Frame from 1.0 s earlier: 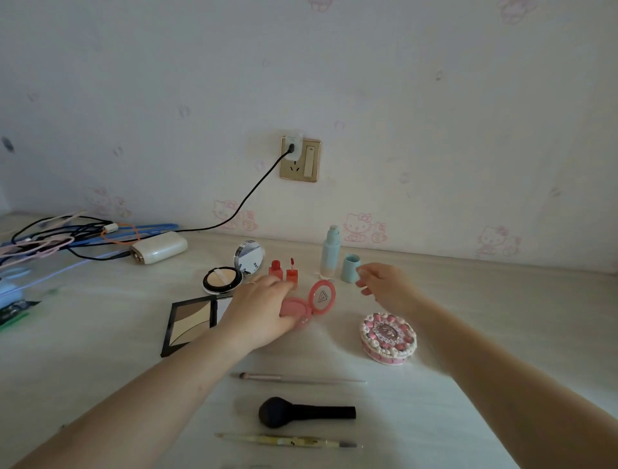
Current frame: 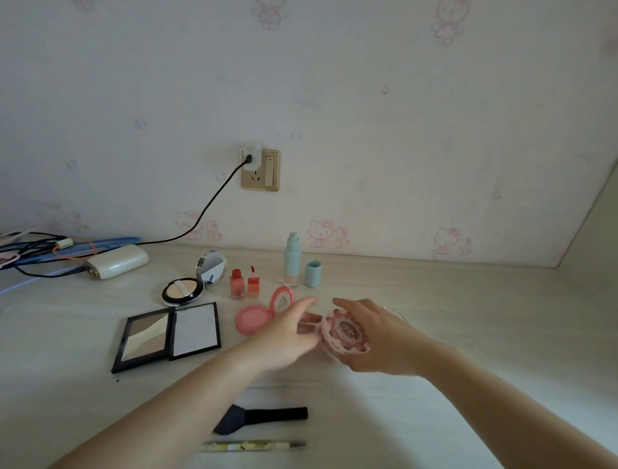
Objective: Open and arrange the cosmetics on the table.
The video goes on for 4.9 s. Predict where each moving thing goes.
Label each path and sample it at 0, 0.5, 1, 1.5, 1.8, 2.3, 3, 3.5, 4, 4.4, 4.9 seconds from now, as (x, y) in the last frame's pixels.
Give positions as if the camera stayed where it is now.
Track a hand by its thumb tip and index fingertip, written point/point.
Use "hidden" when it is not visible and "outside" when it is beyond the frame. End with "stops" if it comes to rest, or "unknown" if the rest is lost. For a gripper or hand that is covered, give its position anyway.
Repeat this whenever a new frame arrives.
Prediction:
round pink decorated powder compact: (345, 334) (326, 326) (322, 317) (339, 307) (354, 314) (364, 290) (378, 278) stops
ornate silver eyeshadow palette: (394, 315) (394, 315) (394, 315) (394, 315) (394, 315) (394, 315) (394, 315) (394, 315) (394, 315) (418, 342) (389, 340)
left hand: (325, 333)/(319, 292) (320, 294)/(349, 311) (319, 289)/(335, 281) (300, 282)/(323, 285) (320, 307)/(329, 308) (366, 325)/(356, 300) (381, 299)/(356, 295) (377, 299)/(351, 295) (375, 311)/(333, 281) (367, 353)/(358, 307) (361, 299)/(385, 295)
right hand: (341, 361)/(332, 294) (327, 358)/(329, 271) (317, 310)/(313, 275) (371, 271)/(350, 278) (393, 279)/(375, 283) (395, 262)/(380, 264) (397, 258)/(385, 268) (395, 265)/(388, 270) (397, 289)/(411, 276) (379, 349)/(396, 298) (364, 314)/(368, 278)

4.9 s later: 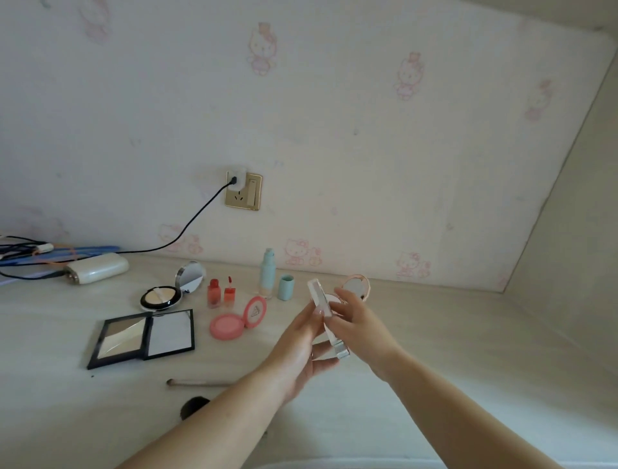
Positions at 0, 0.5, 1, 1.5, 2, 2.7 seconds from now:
ornate silver eyeshadow palette: (327, 318) (309, 312) (315, 319) (324, 330) (315, 336) (309, 332)
left hand: (323, 306)/(343, 303) (304, 301)/(313, 285) (288, 309)/(309, 312) (291, 332)/(312, 335) (285, 337)/(290, 345) (279, 332)/(284, 342)
right hand: (325, 319)/(332, 289) (305, 310)/(295, 288) (335, 301)/(316, 296) (346, 314)/(332, 304) (338, 321)/(322, 321) (327, 305)/(322, 308)

